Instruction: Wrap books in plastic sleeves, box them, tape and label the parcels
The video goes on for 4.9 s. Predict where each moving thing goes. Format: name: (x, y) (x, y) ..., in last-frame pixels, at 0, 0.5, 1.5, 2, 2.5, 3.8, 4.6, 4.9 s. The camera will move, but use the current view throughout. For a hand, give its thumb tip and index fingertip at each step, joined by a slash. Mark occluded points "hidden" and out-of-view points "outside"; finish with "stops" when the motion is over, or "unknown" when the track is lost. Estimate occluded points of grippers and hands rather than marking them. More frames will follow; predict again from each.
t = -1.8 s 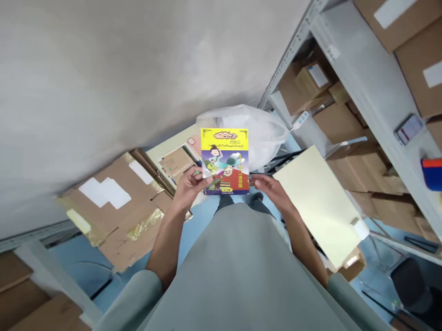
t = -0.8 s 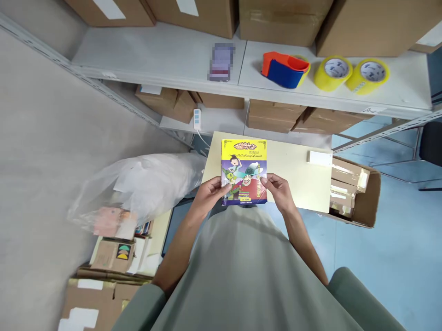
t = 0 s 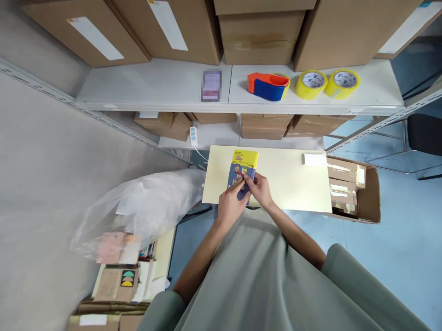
yellow and purple children's book: (242, 173) (242, 178) (244, 176) (238, 181) (234, 192) (231, 181) (249, 173) (250, 174)
left hand: (252, 192)/(248, 179) (228, 186)/(231, 184) (245, 188)/(237, 175) (228, 191)/(223, 185) (222, 196)/(215, 192) (217, 186)/(213, 193) (244, 192)/(252, 192) (245, 191)/(249, 183)
right hand: (242, 173)/(243, 180) (254, 177)/(247, 177) (252, 178)/(248, 175) (254, 182)/(246, 179) (253, 188)/(244, 185) (244, 178)/(251, 188) (242, 181)/(244, 177) (245, 183)/(248, 179)

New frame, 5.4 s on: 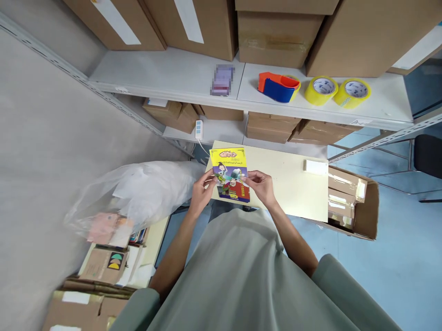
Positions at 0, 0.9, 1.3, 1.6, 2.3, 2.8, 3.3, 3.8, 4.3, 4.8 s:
yellow and purple children's book: (231, 174) (227, 177) (227, 175) (225, 163) (220, 161) stops
ragged translucent wrapping sheet: hidden hidden hidden hidden hidden hidden hidden (135, 200) (99, 191) (114, 174)
left hand: (218, 176)/(217, 169) (213, 182)/(212, 175) (216, 176)/(219, 172) (214, 166)/(217, 160) (146, 186)/(154, 182) (142, 199)/(143, 194) (155, 196)/(157, 192) (134, 192)/(140, 190) (86, 192)/(91, 192) (97, 170)/(104, 174)
right hand: (240, 177)/(242, 177) (235, 175)/(240, 180) (235, 177)/(235, 178) (233, 166)/(234, 166) (173, 172)/(182, 173) (124, 191)/(129, 189) (131, 182)/(129, 164) (129, 190)/(131, 178) (110, 180)/(106, 176) (136, 151)/(153, 153)

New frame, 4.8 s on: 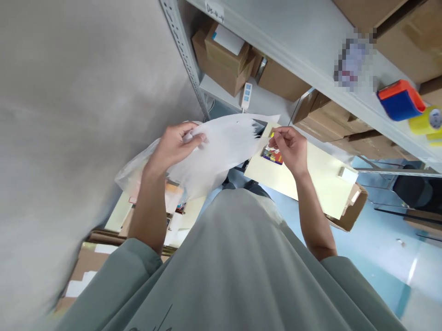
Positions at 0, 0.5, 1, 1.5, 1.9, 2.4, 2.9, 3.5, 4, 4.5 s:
ragged translucent wrapping sheet: (224, 145) (221, 153) (175, 181) hidden hidden hidden hidden hidden hidden hidden
left hand: (206, 135)/(204, 139) (215, 150)/(217, 150) (167, 175)/(170, 172) (197, 160)/(186, 152) (191, 154)/(191, 155) (183, 152)/(188, 151) (174, 152)/(169, 146) (164, 163)/(162, 163) (196, 168)/(202, 164) (174, 163)/(170, 160)
right hand: (273, 132)/(271, 133) (229, 159)/(229, 135) (185, 169)/(190, 166) (211, 181)/(214, 177) (211, 178)/(214, 175) (204, 156)/(199, 139) (194, 132)/(202, 137) (199, 142)/(201, 144) (203, 164)/(201, 161) (201, 162)/(210, 161)

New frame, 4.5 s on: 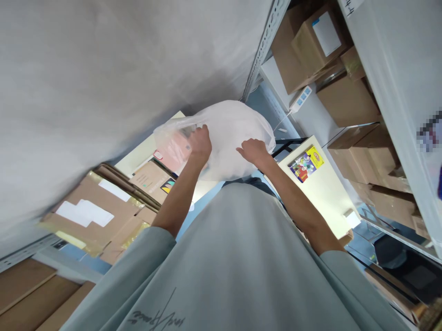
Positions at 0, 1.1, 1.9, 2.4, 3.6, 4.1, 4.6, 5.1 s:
long translucent wrapping sheet: hidden hidden (316, 136) (322, 182) (298, 197) (296, 195) (295, 195) (297, 199)
right hand: (238, 148)/(244, 151) (235, 160)/(240, 110) (385, 153)/(356, 147) (395, 219)/(383, 215) (328, 226)/(328, 226) (309, 205)/(315, 198) (314, 218)/(320, 214) (308, 204)/(313, 196)

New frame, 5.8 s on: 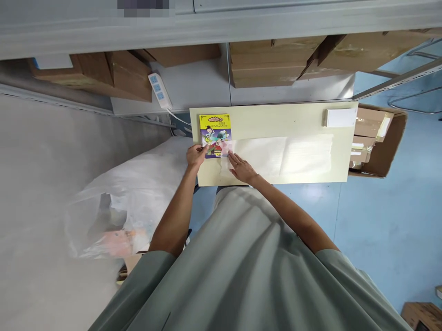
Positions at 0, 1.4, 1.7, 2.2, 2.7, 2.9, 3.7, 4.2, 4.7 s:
yellow and purple children's book: (216, 135) (286, 153) (285, 152) (286, 153) (288, 153) (288, 153) (288, 155) (283, 153) (282, 154)
long translucent wrapping sheet: (275, 156) (266, 152) (264, 153) (268, 157) (253, 157) (252, 158) (254, 156) (251, 155) (249, 156)
left hand: (208, 146)/(204, 148) (277, 167)/(275, 167) (277, 167)/(274, 166) (278, 166)/(274, 166) (280, 160)/(274, 164) (281, 163)/(275, 164) (284, 164)/(280, 164) (293, 174)/(282, 165) (289, 175)/(281, 165)
right hand: (229, 169)/(226, 156) (300, 156)/(294, 160) (318, 159)/(318, 157) (316, 161)/(316, 162) (284, 168)/(281, 165) (284, 170)/(283, 165) (298, 147)/(301, 149) (283, 147)/(290, 135) (282, 145)/(285, 139)

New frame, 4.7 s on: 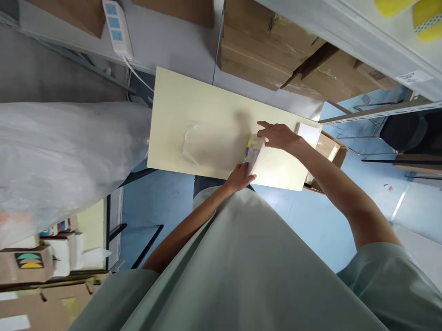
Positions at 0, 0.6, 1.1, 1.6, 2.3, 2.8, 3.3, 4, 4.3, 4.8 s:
yellow and purple children's book: (253, 154) (234, 150) (233, 148) (236, 150) (221, 146) (204, 144) (202, 144) (184, 118) (182, 118) (164, 115)
long translucent wrapping sheet: (220, 147) (213, 146) (215, 143) (221, 144) (210, 143) (200, 145) (202, 146) (184, 122) (183, 122) (165, 118)
left hand: (255, 176)/(250, 165) (234, 163)/(233, 173) (214, 157)/(218, 154) (217, 152)/(223, 137) (202, 156)/(209, 143) (178, 153)/(182, 136) (187, 153)/(189, 144) (166, 128)/(169, 117) (165, 131)/(170, 121) (137, 152)/(143, 136)
right hand: (255, 144)/(260, 140) (237, 139)/(237, 130) (243, 139)/(246, 131) (246, 154)/(246, 154) (225, 152)/(231, 152) (187, 147)/(190, 142) (213, 152)/(217, 147) (199, 134)/(203, 124) (198, 136)/(202, 128) (180, 148)/(187, 143)

